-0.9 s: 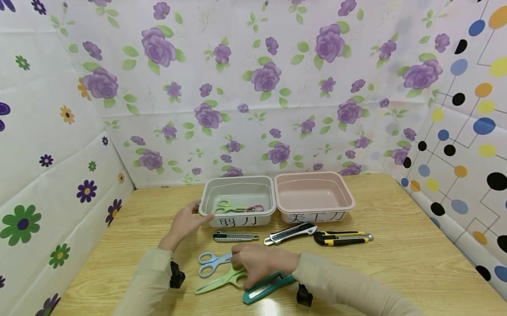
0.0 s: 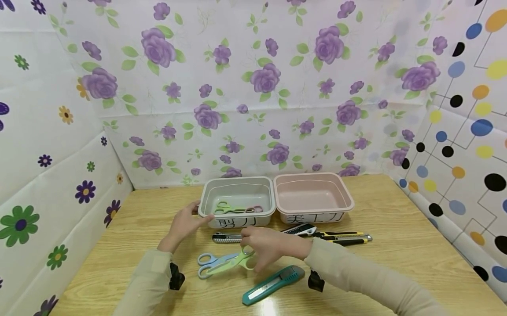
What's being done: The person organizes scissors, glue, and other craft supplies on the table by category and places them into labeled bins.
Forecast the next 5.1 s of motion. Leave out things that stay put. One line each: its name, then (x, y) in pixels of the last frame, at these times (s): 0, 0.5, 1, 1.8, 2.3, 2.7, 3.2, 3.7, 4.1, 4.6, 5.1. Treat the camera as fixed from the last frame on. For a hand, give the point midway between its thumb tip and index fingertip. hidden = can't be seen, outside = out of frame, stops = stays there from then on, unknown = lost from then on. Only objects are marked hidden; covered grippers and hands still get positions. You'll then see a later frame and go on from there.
light green scissors: (234, 262) (244, 242) (248, 219) (246, 205) (246, 202) (248, 203) (244, 201) stops
right hand: (246, 256) (253, 238) (257, 217) (253, 201) (252, 200) (254, 199) (249, 196) (247, 204) (237, 229) (233, 255) (234, 258)

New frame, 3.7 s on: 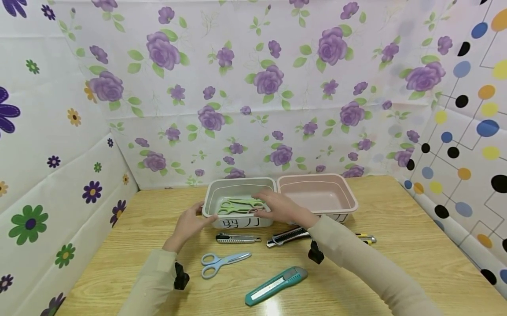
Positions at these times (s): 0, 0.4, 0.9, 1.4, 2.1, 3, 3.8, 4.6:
light blue scissors: (222, 262) (222, 262) (222, 262) (222, 262) (223, 264) (237, 261) (244, 238) (245, 208)
right hand: (250, 205) (240, 229) (236, 255) (238, 258) (241, 258) (254, 254) (261, 233) (261, 207)

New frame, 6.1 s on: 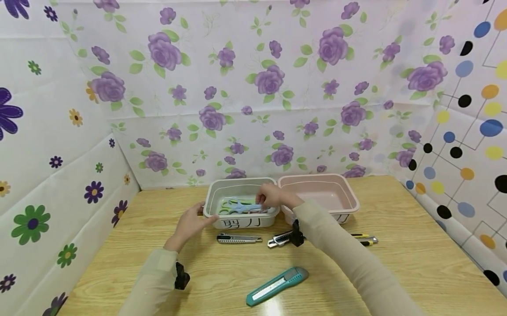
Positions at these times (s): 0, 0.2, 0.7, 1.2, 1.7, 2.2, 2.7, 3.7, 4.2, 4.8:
right hand: (257, 205) (256, 206) (254, 199) (275, 197) (288, 207) (297, 228) (316, 235) (335, 237) (341, 242) (340, 242)

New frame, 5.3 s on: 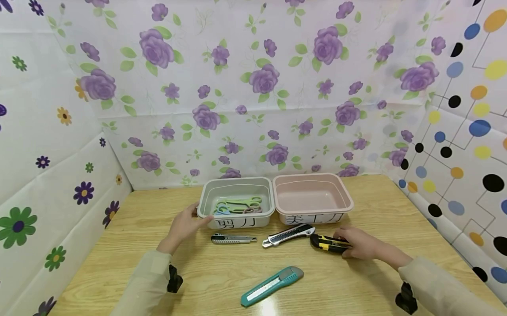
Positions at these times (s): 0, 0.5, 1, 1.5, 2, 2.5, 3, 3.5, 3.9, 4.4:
black and yellow utility knife: (337, 245) (329, 237) (321, 230) (319, 211) (315, 203) (312, 198) (312, 199) (313, 202) stops
right hand: (332, 244) (325, 236) (319, 229) (316, 211) (312, 202) (309, 198) stops

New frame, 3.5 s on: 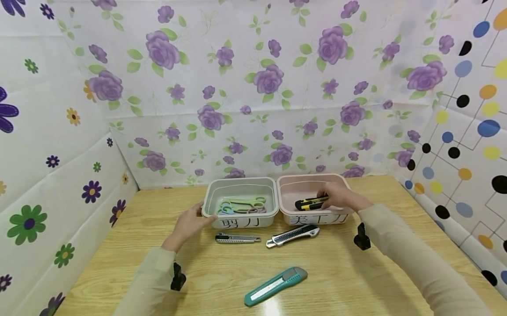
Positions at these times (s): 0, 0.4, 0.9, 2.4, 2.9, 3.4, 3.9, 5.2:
teal utility knife: (276, 286) (276, 286) (276, 286) (276, 286) (276, 286) (274, 285) (274, 288) (278, 275)
right hand: (314, 203) (312, 204) (312, 202) (291, 237) (280, 266) (280, 279) (282, 282) (289, 268)

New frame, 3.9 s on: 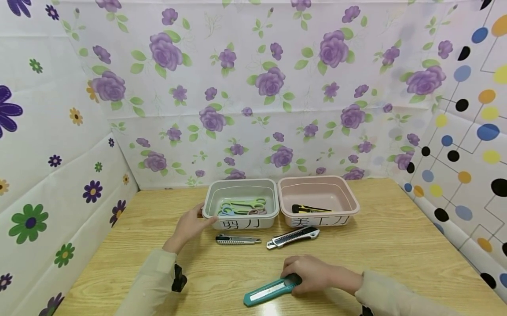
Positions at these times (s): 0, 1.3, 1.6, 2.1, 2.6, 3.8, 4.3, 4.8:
teal utility knife: (275, 290) (279, 276) (285, 259) (300, 232) (316, 205) (322, 202) (318, 204) (324, 210)
right hand: (282, 283) (290, 269) (295, 253) (309, 228) (323, 203) (330, 199) (325, 201) (320, 196)

